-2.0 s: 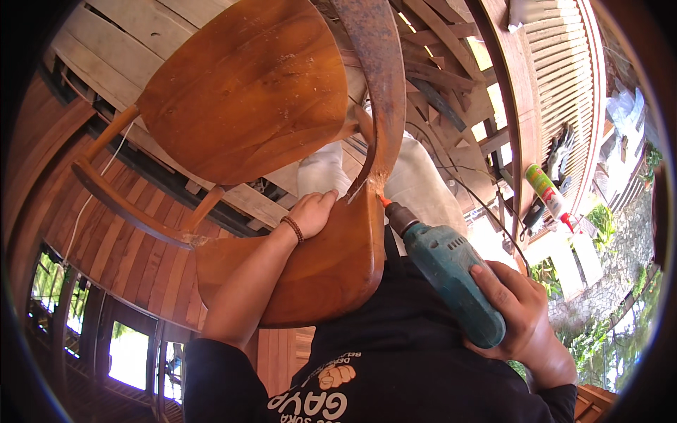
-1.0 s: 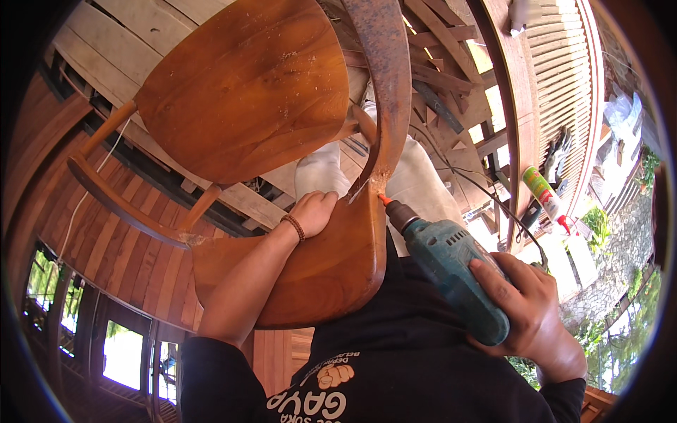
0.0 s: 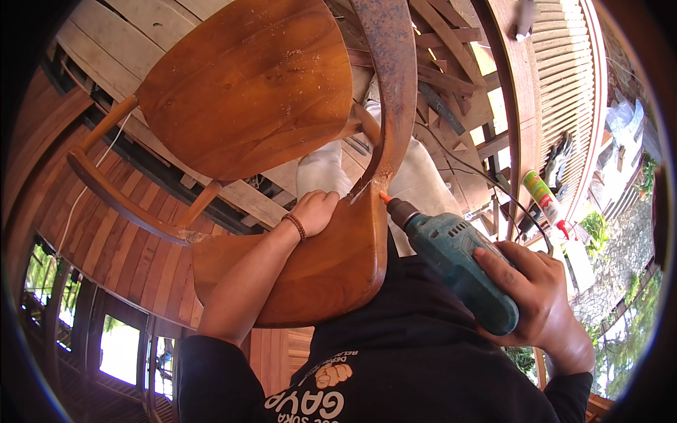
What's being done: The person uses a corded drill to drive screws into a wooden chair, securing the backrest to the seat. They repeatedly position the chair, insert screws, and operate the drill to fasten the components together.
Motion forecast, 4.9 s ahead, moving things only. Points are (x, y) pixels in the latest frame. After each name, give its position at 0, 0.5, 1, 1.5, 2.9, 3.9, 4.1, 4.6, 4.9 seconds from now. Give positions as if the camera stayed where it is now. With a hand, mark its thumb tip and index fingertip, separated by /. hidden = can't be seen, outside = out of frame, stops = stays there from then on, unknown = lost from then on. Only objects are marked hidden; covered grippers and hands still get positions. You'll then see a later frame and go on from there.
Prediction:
right hand: (482, 317)/(483, 252) (486, 308)/(483, 246) (484, 310)/(481, 248) (485, 307)/(481, 247) (484, 292)/(482, 247) (494, 297)/(478, 249) (496, 297)/(475, 249) (498, 287)/(476, 251) (499, 281)/(477, 252)

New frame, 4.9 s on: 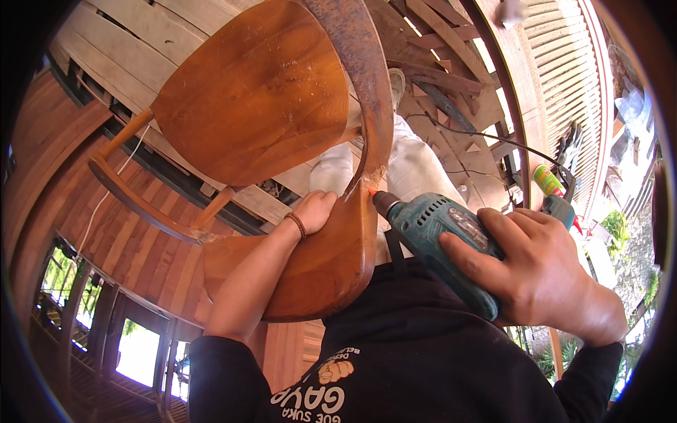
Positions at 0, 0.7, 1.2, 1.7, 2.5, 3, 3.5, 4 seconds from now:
teal corded drill: (444, 246) (502, 197) (474, 195) (447, 217) (395, 286) (370, 309) (366, 264) (391, 219)
orange countersink drill bit: (372, 191) (440, 120) (425, 128) (425, 154) (389, 234) (383, 257) (376, 218) (412, 181)
left hand: (332, 194)/(328, 207) (353, 184)/(335, 166) (230, 119)/(231, 111) (213, 195)/(219, 181) (385, 265)/(394, 257) (388, 291)/(383, 291) (384, 231)/(380, 236) (408, 178)/(403, 187)
right hand: (489, 275)/(460, 241) (513, 237)/(526, 189) (483, 229)/(490, 194) (452, 242)/(459, 223) (384, 312)/(411, 297) (365, 331)/(373, 299) (361, 287)/(377, 274) (383, 243)/(396, 233)

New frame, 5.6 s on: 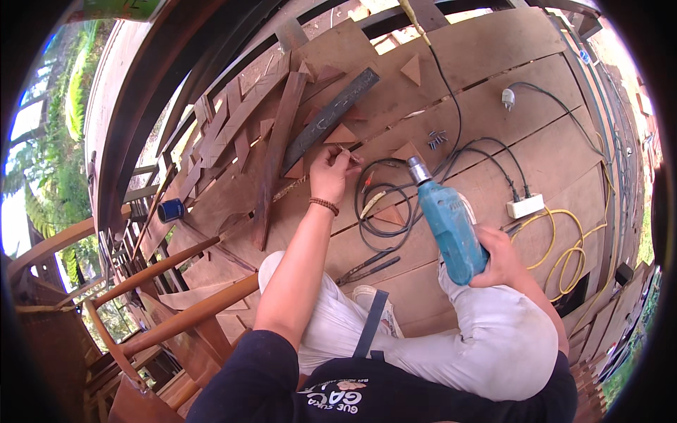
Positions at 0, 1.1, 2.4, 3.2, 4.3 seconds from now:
teal corded drill: (450, 225) (429, 236) (430, 236) (524, 208) (536, 405)
metal screwdriver bit: hidden (382, 171) (370, 171) (481, 136) (230, 257)
left hand: (345, 150)/(347, 152) (374, 154)/(388, 169) (392, 159)/(389, 181) (439, 131)/(436, 126) (164, 255)/(170, 239)
right hand: (470, 277)/(469, 242) (457, 266)/(462, 231) (453, 257)/(460, 237) (535, 254)/(526, 215) unknown

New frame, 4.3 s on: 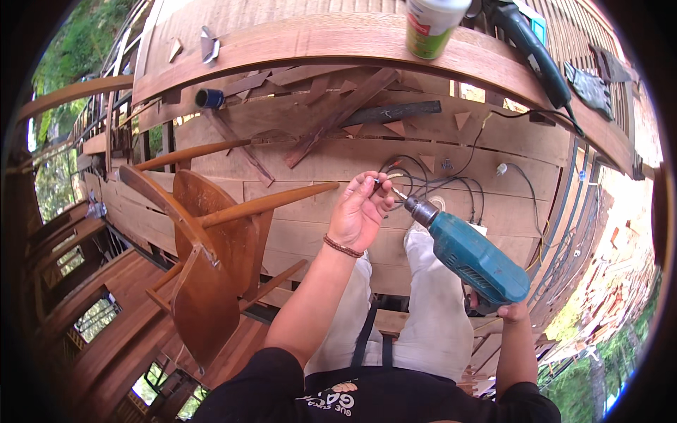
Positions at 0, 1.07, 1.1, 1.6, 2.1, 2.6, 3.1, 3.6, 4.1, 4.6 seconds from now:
wooden armchair: (212, 243) (212, 243) (212, 243) (212, 243) (212, 243) (212, 243) (210, 258) stops
teal corded drill: (474, 257) (333, 290) (327, 286) (200, 251) (156, 245) (149, 252) stops
metal screwdriver bit: (399, 195) (256, 232) (254, 233) (200, 251) (181, 256) (183, 257) (186, 256) (184, 256) (181, 257) (178, 257)
small dark screw: (377, 184) (283, 216) (281, 216) (269, 236) (267, 234) (201, 251) (198, 252) stops
left hand: (367, 180)/(373, 174) (218, 242)/(226, 234) (218, 243)/(225, 235) (217, 255)/(219, 240) (215, 256)/(217, 239) (254, 275)/(245, 267) (254, 279)/(251, 287) stops
right hand: (500, 312)/(488, 265) (351, 376)/(360, 270) (345, 371)/(355, 265) (192, 306)/(180, 215) (133, 269)/(137, 220) (125, 272)/(129, 233) (128, 264)/(128, 237) (127, 265)/(130, 240) (124, 254)/(128, 238) (123, 255)/(129, 240)

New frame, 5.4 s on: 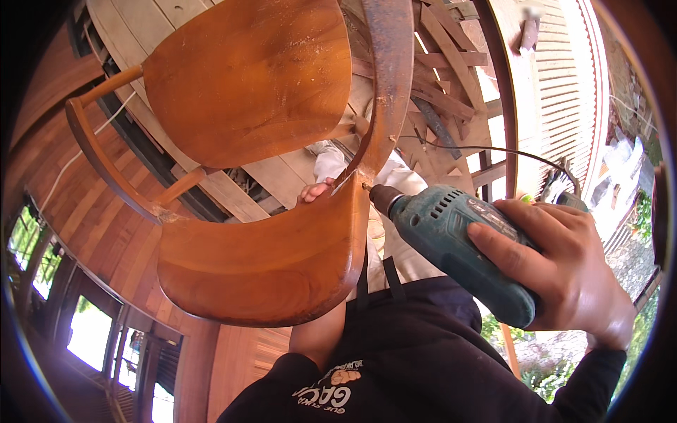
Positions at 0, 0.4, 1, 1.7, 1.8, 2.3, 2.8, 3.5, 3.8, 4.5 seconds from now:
wooden armchair: (259, 122) (255, 123) (260, 115) (259, 115) (263, 120) (254, 129) (258, 131) (252, 132) (240, 110) (263, 129)
teal corded drill: (460, 246) (484, 222) (430, 228) (393, 247) (390, 251) (391, 249) (390, 216) (361, 186) (369, 154) (375, 146)
metal screwdriver bit: (367, 187) (436, 155) (425, 181) (396, 210) hidden hidden hidden hidden (369, 130) (387, 117)
left hand: (305, 193)/(311, 185) (374, 275)/(377, 263) (349, 237)/(314, 208) (338, 237)/(309, 199) (331, 275)/(308, 225) (316, 292)/(292, 262) (302, 291)/(273, 292) (299, 315)/(252, 278) (272, 328)/(218, 282) (320, 308)/(275, 275)
right hand: (503, 291)/(488, 233) (511, 260)/(522, 210) (443, 255)/(457, 227) (395, 268)/(410, 253) (390, 270)/(404, 258) (391, 266)/(404, 255) (393, 233)/(404, 223) (366, 199)/(374, 190) (378, 166)/(378, 160) (357, 166)/(358, 159)

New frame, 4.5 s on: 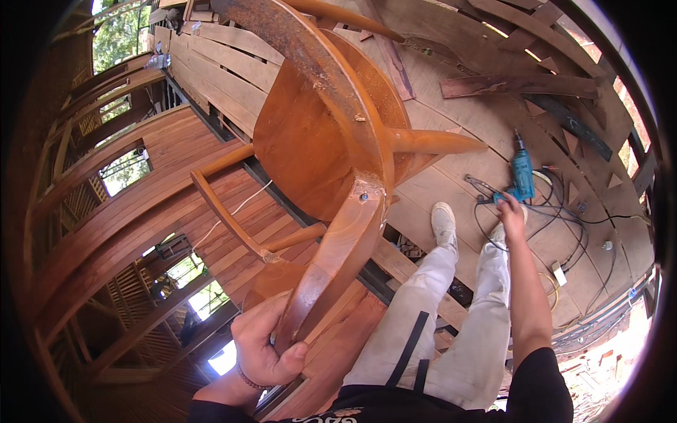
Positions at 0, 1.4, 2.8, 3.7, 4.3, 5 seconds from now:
wooden armchair: (323, 164) (286, 177) (273, 189) (263, 210) (271, 208) (274, 229)
left hand: (310, 344)/(296, 298) (335, 345)/(318, 280) (322, 329)/(341, 255) (255, 281)/(265, 275) (256, 284)/(265, 278) (391, 339)/(393, 339)
right hand: (499, 202)/(501, 195) (413, 199)/(375, 176) (393, 159)/(417, 96) (388, 172)/(369, 181) (390, 187)/(371, 189) (505, 382)/(509, 385)

